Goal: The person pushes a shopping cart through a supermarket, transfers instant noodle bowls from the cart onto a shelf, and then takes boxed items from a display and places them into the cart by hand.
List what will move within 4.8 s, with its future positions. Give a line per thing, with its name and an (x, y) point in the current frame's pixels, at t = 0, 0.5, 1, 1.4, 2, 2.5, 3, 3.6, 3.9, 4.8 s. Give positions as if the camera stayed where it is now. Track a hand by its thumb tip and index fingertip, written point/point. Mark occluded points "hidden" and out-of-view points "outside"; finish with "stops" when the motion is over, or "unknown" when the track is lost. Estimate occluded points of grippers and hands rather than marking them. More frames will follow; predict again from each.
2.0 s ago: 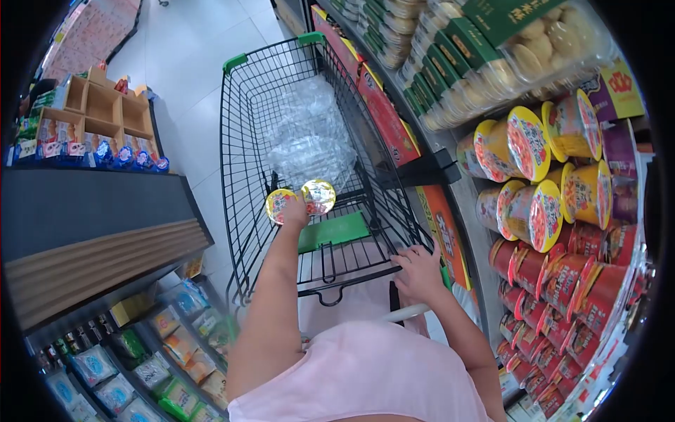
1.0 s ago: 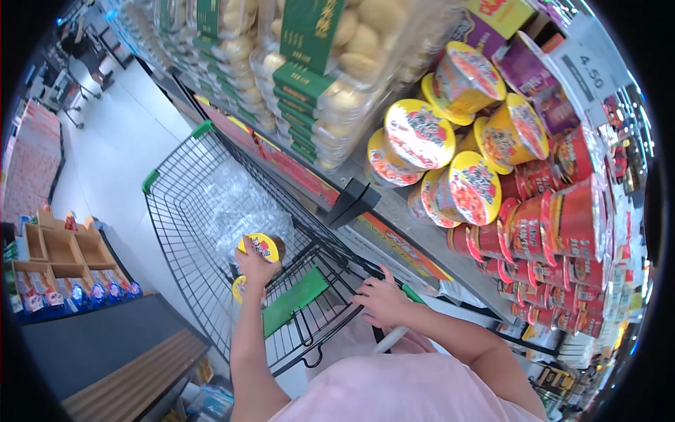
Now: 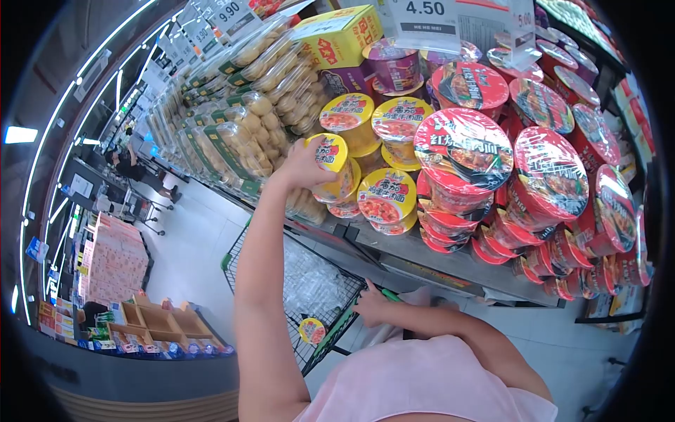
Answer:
yellow instant noodle bowl: (312, 330) (312, 330) (312, 330) (312, 329) (316, 331) (308, 293) (349, 200) (380, 176) (380, 172) (380, 178)
left hand: (332, 180)/(320, 137) (331, 172)/(315, 130) (310, 329)/(300, 323) (322, 337)/(309, 335) (320, 320)/(298, 334) (307, 296)/(286, 291) (364, 237)/(314, 178) (402, 207)/(375, 165) (401, 201)/(380, 163) (314, 348)/(310, 349)

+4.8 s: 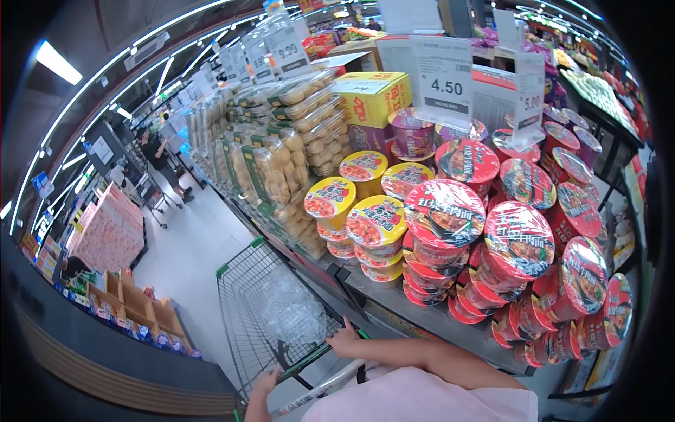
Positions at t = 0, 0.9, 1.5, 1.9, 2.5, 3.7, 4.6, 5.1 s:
black wire shopping cart with green trim: (283, 316) (260, 315) (238, 303) (222, 297) (204, 275) (182, 245) (182, 224) (182, 212)
left hand: (282, 367)/(277, 368) (269, 371)/(262, 369) (245, 353)/(242, 353) (227, 336)/(226, 338) (205, 308)/(204, 309) (175, 268)/(174, 269) (171, 242)/(170, 243) (169, 231)/(168, 232)
right hand: (339, 347)/(331, 342) (318, 338)/(317, 332) (286, 322)/(285, 318) (262, 305)/(263, 302) (236, 280)/(238, 278) (196, 250)/(199, 249) (190, 229)/(192, 228) (187, 221)/(189, 219)

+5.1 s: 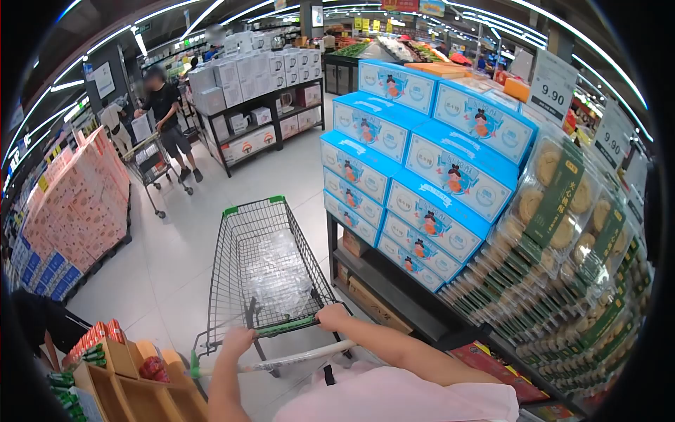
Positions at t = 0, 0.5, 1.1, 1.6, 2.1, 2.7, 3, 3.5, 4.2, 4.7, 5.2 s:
black wire shopping cart with green trim: (269, 276) (262, 244) (264, 220) (269, 211) stops
blue illustrated snack box: (398, 87) (398, 87) (398, 87) (391, 84) (394, 84) (391, 85) (386, 81) (284, 96) (246, 180) (255, 225) (268, 239)
left hand: (255, 338)/(251, 337) (236, 293)/(235, 294) (226, 252)/(227, 251) (231, 240)/(232, 242) (238, 237)/(238, 238) (240, 237)/(241, 237) (241, 239)/(241, 238) (228, 172)/(221, 147) (226, 180)/(218, 170) (251, 215)/(240, 215) (259, 229)/(249, 231)
right hand: (321, 328)/(320, 321) (297, 288)/(298, 283) (316, 108)/(317, 97) (406, 89)/(421, 72) (410, 91)/(424, 71) (408, 88)/(420, 69) (403, 85)/(414, 67) (306, 97)/(311, 73) (270, 188)/(275, 169) (287, 234)/(296, 222) (289, 232)/(296, 224)

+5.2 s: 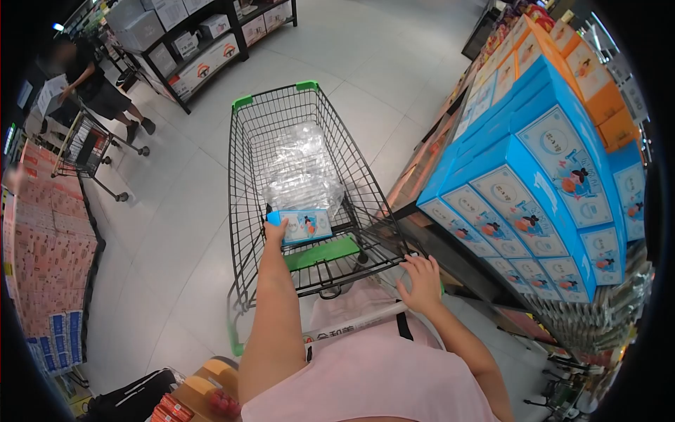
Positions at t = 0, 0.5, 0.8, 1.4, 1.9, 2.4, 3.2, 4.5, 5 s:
left hand: (287, 220)/(269, 222) (287, 242)/(273, 233) (300, 241)/(289, 227) (300, 247)/(298, 210) (296, 245)/(299, 212) (295, 240)/(300, 209) (305, 233)/(307, 206) (638, 195)/(643, 164) (639, 197)/(646, 164)
right hand: (400, 284)/(404, 266) (401, 284)/(403, 269) (402, 286)/(405, 271) (400, 285)/(402, 270) (400, 284)/(399, 271) (401, 284)/(401, 272) (397, 288)/(401, 279) (447, 304)/(453, 283) (451, 297)/(458, 278)

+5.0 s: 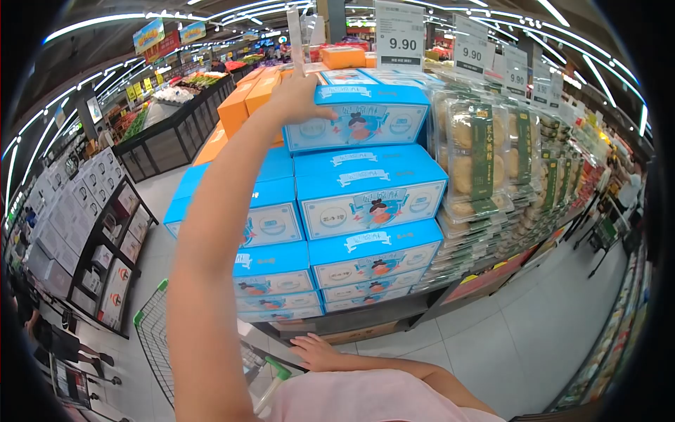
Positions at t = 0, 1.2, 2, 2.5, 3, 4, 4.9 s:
blue illustrated snack box: (355, 119) (193, 381) (176, 382) (216, 380) (221, 381) (228, 381) (229, 384)
left hand: (333, 120)/(315, 85) (170, 408)/(148, 379) (161, 388)/(157, 392) (198, 385)/(198, 391) (212, 389)/(201, 386) (229, 366)/(227, 369) (199, 322)/(188, 312)
right hand: (301, 365)/(291, 350) (230, 388)/(225, 359) (225, 369)/(223, 345) (247, 381)/(242, 362) (249, 380)/(245, 363) (261, 380)/(256, 353) (258, 385)/(262, 359)

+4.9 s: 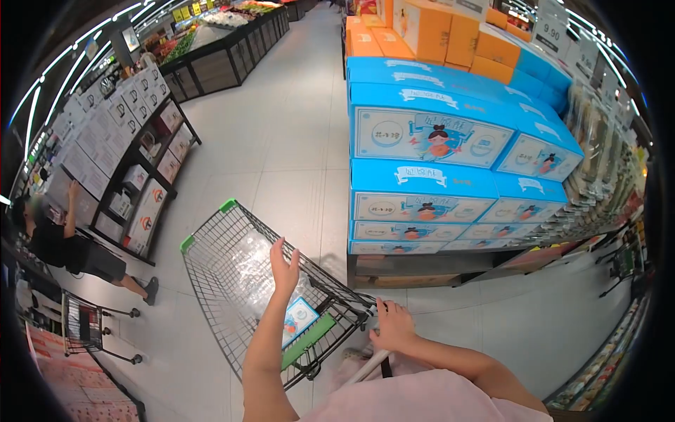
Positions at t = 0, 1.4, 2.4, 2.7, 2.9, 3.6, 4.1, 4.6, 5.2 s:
blue illustrated snack box: (432, 132) (425, 130) (276, 156) (233, 301) (282, 304) (301, 326) (289, 328) (285, 325) (287, 320)
left hand: (296, 252)/(282, 239) (393, 122)/(355, 90) (174, 252)/(186, 213) (223, 347)/(224, 314) (236, 366)/(244, 336) (254, 364)/(261, 352) (272, 386)/(255, 336) (300, 350)/(279, 326) (301, 338)/(277, 324)
right hand: (372, 331)/(381, 299) (377, 331)/(381, 315) (388, 280)/(375, 259) (385, 234)/(369, 205) (387, 241)/(371, 216) (336, 293)/(330, 296) (334, 294)/(322, 304) (334, 296)/(323, 312) (336, 284)/(327, 312)

